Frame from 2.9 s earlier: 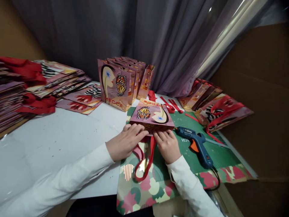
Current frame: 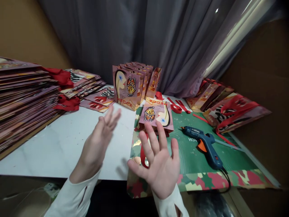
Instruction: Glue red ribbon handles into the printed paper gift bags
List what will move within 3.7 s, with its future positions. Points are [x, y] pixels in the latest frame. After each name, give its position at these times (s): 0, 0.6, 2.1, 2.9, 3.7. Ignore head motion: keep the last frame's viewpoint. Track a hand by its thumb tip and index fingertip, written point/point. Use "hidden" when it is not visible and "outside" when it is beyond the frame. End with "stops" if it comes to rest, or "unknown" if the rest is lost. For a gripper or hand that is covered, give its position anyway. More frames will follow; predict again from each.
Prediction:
left hand: [104, 114]/[113, 105] [129, 132]/[144, 129] [114, 145]/[116, 152] unknown
right hand: [178, 143]/[157, 124] [178, 144]/[155, 125] [171, 150]/[157, 134] [177, 142]/[173, 127] [116, 138]/[114, 139]

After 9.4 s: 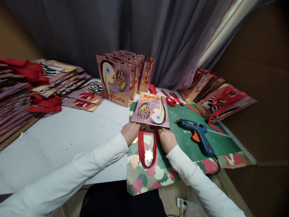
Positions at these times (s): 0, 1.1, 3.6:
printed pink paper gift bag: [151, 113] [155, 122] [144, 118]
right hand: [161, 133]/[158, 133] [173, 140]/[166, 133] [146, 165]/[145, 170]

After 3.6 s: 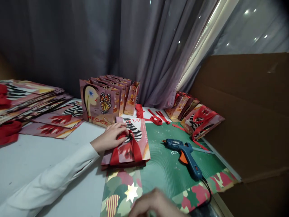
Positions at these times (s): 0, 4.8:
printed pink paper gift bag: [128, 142] [139, 125]
red ribbon handle: [163, 118] [137, 181]
left hand: [126, 136]/[128, 135] [136, 147]/[138, 146]
right hand: [125, 212]/outside [136, 147]/[134, 153]

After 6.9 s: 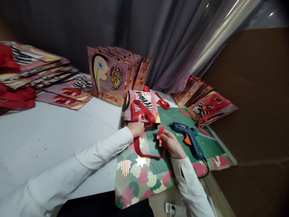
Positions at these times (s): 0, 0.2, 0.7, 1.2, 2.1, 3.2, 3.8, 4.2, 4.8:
left hand: [145, 128]/[143, 128] [149, 129]/[149, 127] [148, 125]/[149, 125] [148, 124]/[149, 124] [148, 124]/[150, 123] [149, 127]/[149, 124] [149, 130]/[150, 126] [142, 129]/[143, 128] [136, 132]/[138, 132]
right hand: [158, 133]/[160, 134] [153, 133]/[155, 136] [148, 130]/[151, 132] [149, 131]/[150, 133] [149, 128]/[150, 133] [153, 126]/[153, 132] [153, 126]/[156, 132] [154, 124]/[155, 130] [157, 119]/[154, 115]

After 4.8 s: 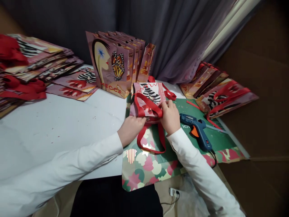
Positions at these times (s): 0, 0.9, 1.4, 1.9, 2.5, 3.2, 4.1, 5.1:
blue hot glue gun: [197, 128] [197, 128] [197, 128] [197, 128] [197, 128] [195, 125] [208, 148] [163, 124]
left hand: [140, 123]/[142, 123] [135, 132]/[145, 130] [134, 132]/[146, 129] [134, 132]/[146, 130] [134, 132]/[146, 129] [133, 132]/[146, 129] [133, 132]/[146, 129] [129, 134]/[143, 131]
right hand: [162, 110]/[159, 106] [170, 120]/[166, 111] [140, 154]/[139, 141] [155, 144]/[156, 133] [153, 140]/[156, 128] [195, 134]/[200, 137] [198, 162]/[201, 165] [166, 136]/[163, 132]

